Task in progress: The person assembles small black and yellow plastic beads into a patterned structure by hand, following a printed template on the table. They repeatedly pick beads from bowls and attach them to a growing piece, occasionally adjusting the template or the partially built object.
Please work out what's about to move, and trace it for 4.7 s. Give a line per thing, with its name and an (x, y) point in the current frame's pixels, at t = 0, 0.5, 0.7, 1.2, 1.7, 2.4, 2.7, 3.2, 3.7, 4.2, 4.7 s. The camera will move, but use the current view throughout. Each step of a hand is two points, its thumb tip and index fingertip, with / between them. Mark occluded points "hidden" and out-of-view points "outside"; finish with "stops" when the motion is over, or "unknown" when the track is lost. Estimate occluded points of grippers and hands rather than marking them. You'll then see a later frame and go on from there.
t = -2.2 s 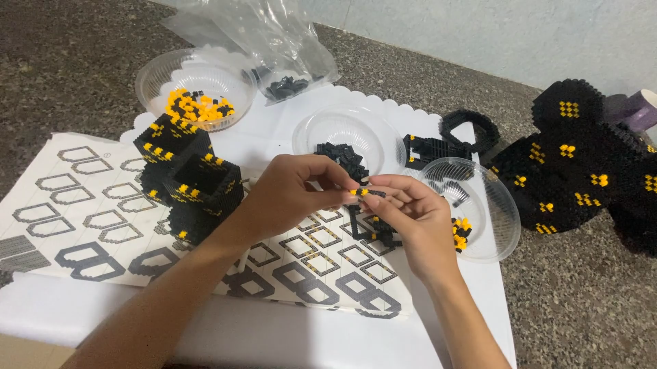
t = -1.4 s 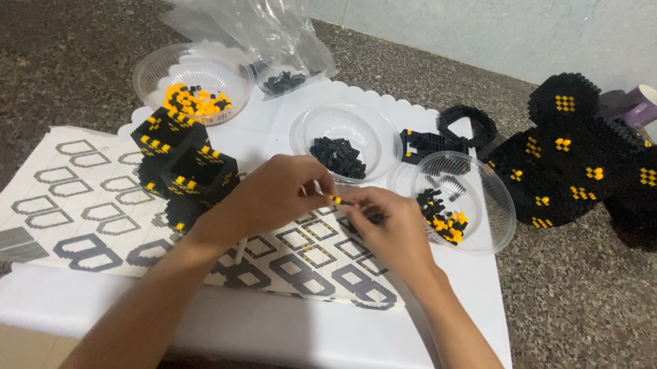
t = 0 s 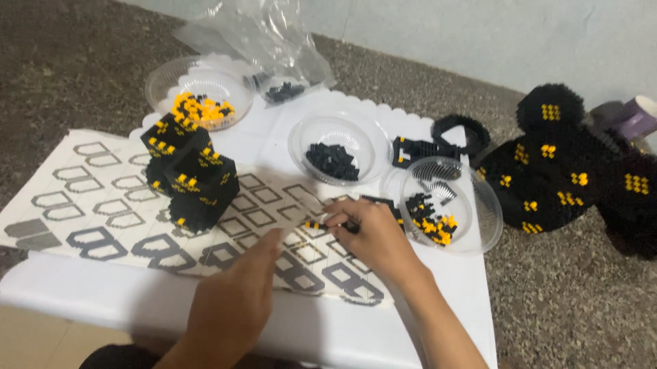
small black and yellow bead strip: (316, 225) (320, 226) (318, 225) (320, 227) (316, 226) (322, 226) (317, 225) (317, 227) (324, 220) (321, 219) (348, 187)
small white plastic hammer: (296, 219) (303, 221) (303, 220) (304, 226) (298, 212) (308, 220) (310, 228) (298, 217) (275, 199) hidden hidden
left hand: (266, 270)/(275, 234) (279, 255)/(283, 229) (278, 253)/(280, 228) (271, 262)/(277, 246) (274, 251)/(276, 223) (281, 254)/(287, 229) (266, 267)/(283, 239) (265, 255)/(273, 225) (242, 237)/(264, 202) (329, 188)/(331, 179) (341, 187)/(346, 182)
right hand: (337, 229)/(323, 215) (337, 229)/(326, 218) (337, 228)/(324, 221) (336, 230)/(323, 215) (336, 230)/(323, 213) (340, 230)/(325, 222) (336, 229)/(325, 212) (341, 230)/(325, 214) (342, 227)/(328, 218) (329, 223)/(323, 219) (342, 200)/(350, 186)

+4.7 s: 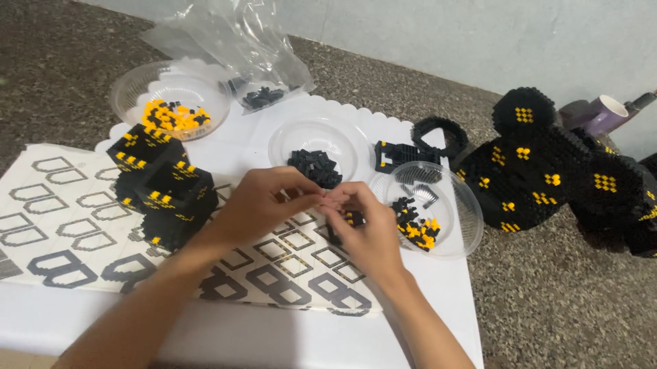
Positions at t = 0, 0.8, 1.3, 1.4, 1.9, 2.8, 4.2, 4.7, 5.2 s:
small black and yellow bead strip: (325, 197) (303, 182) (303, 181) (299, 176) (290, 165) (319, 183) (353, 182) (353, 181) (336, 184)
tiny black bead: hidden hidden hidden hidden hidden (339, 189) hidden hidden (270, 135)
left hand: (317, 198)/(323, 192) (303, 186)/(309, 180) (303, 185)/(310, 175) (299, 179)/(306, 169) (284, 157)/(291, 158) (304, 187)/(314, 177) (230, 120)/(237, 115) (249, 128)/(257, 118) (264, 144)/(271, 133)
right hand: (320, 210)/(328, 196) (413, 212)/(412, 199) (413, 215)/(412, 204) (414, 216)/(412, 203) (418, 220)/(414, 201) (349, 195)/(348, 176) (358, 186)/(352, 167) (360, 184)/(354, 176) (345, 194)/(341, 179)

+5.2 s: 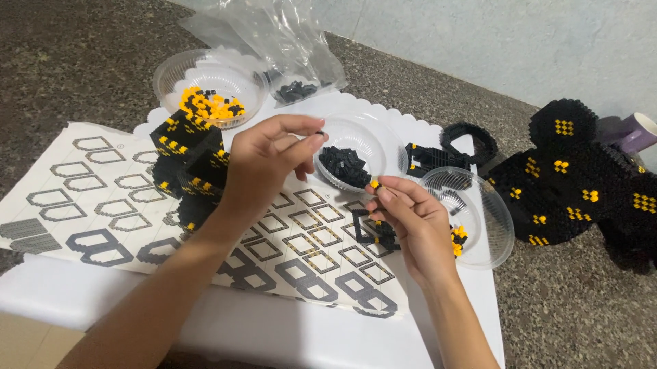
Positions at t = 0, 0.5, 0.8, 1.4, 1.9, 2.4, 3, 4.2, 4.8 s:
small black and yellow bead strip: (375, 186) (369, 192) (367, 196) (392, 187) (386, 186) (379, 187) (378, 189) (362, 193) (361, 194)
tiny black bead: (320, 132) (344, 169) (358, 196) (324, 142) (325, 140) (346, 165) (337, 155) hidden hidden
left hand: (314, 141)/(320, 130) (336, 172)/(342, 167) (350, 202)/(353, 192) (316, 142)/(321, 138) (320, 137)/(330, 137) (337, 167)/(344, 162) (330, 156)/(336, 156) (349, 194)/(354, 187) (351, 194)/(356, 189)
right hand: (384, 196)/(379, 180) (379, 199)/(374, 188) (376, 203)/(373, 188) (403, 192)/(401, 181) (398, 189)/(391, 180) (392, 193)/(388, 182) (390, 193)/(387, 182) (372, 201)/(376, 186) (372, 202)/(374, 186)

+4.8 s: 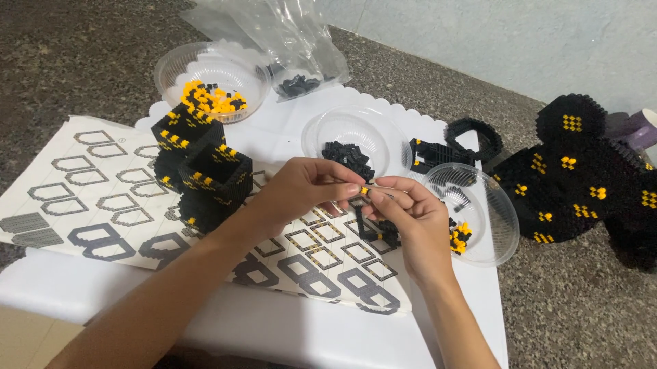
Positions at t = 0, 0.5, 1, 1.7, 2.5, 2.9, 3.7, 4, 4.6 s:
small black and yellow bead strip: (364, 191) (365, 190) (366, 189) (367, 190) (331, 214) (330, 217) (331, 218) (330, 218) (337, 220)
small white plastic hammer: hidden hidden hidden hidden (264, 184) (274, 197) (313, 215) (320, 200) (324, 216)
left hand: (354, 191)/(359, 185) (357, 189)/(361, 185) (357, 189)/(362, 184) (348, 187)/(353, 182) (267, 220)/(253, 207) (251, 220)/(252, 221) (275, 247)/(289, 225) (276, 246)/(298, 210) (270, 259)/(293, 223)
right hand: (375, 198)/(377, 182) (377, 197)/(378, 182) (376, 197)/(378, 180) (365, 203)/(377, 177) (342, 219)/(340, 208) (345, 220)/(339, 207) (342, 222)/(338, 208) (346, 223)/(339, 204) (351, 226)/(341, 206)

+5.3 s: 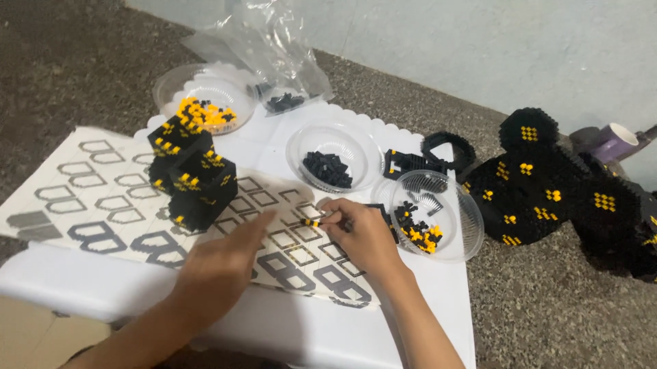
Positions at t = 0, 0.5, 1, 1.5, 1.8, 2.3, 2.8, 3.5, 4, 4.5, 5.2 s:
small black and yellow bead strip: (313, 222) (312, 222) (312, 221) (311, 222) (311, 219) (310, 211) (346, 185) (340, 186) (343, 190) (342, 187) (337, 169)
small white plastic hammer: (289, 207) (306, 215) (306, 210) (291, 214) (251, 195) hidden hidden hidden hidden hidden hidden
left hand: (253, 240)/(273, 211) (261, 245)/(284, 215) (272, 244)/(287, 215) (247, 251)/(270, 219) (224, 238)/(240, 210) (293, 190)/(292, 187) (326, 188)/(341, 181) (321, 186)/(334, 178) (322, 191)/(336, 184) (326, 187)/(333, 180) (321, 171)/(327, 165)
right hand: (328, 226)/(321, 212) (327, 227)/(320, 204) (332, 226)/(324, 194) (330, 227)/(320, 200) (326, 233)/(320, 206) (326, 230)/(321, 195) (364, 197)/(377, 164) (357, 200)/(367, 172) (353, 202)/(361, 172) (366, 195)/(375, 168) (421, 213)/(419, 197)

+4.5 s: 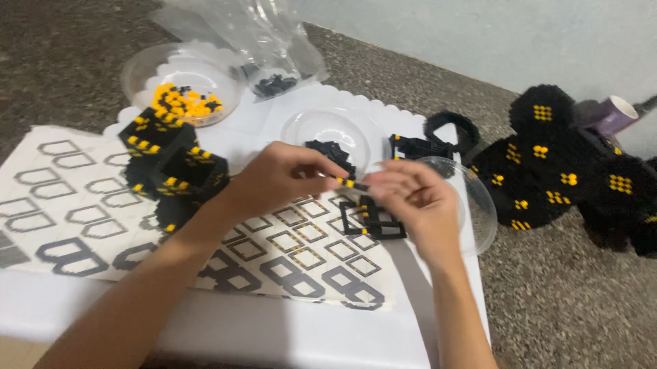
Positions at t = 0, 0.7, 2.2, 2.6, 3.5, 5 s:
small black and yellow bead strip: (351, 184) (344, 165) (323, 188) (324, 187) (329, 165) (341, 188)
clear plastic bowl of black beads: (332, 146) (332, 146) (342, 155) (345, 155) (328, 149) (328, 149)
left hand: (333, 186)/(340, 177) (326, 167)/(332, 160) (310, 175)/(312, 184) (311, 174)/(312, 183) (316, 157)/(319, 160) (323, 182)/(329, 186)
right hand: (378, 193)/(387, 162) (434, 206)/(431, 188) (359, 184)/(357, 170) (364, 186)/(363, 179) (361, 168)/(361, 167) (342, 194)/(335, 173)

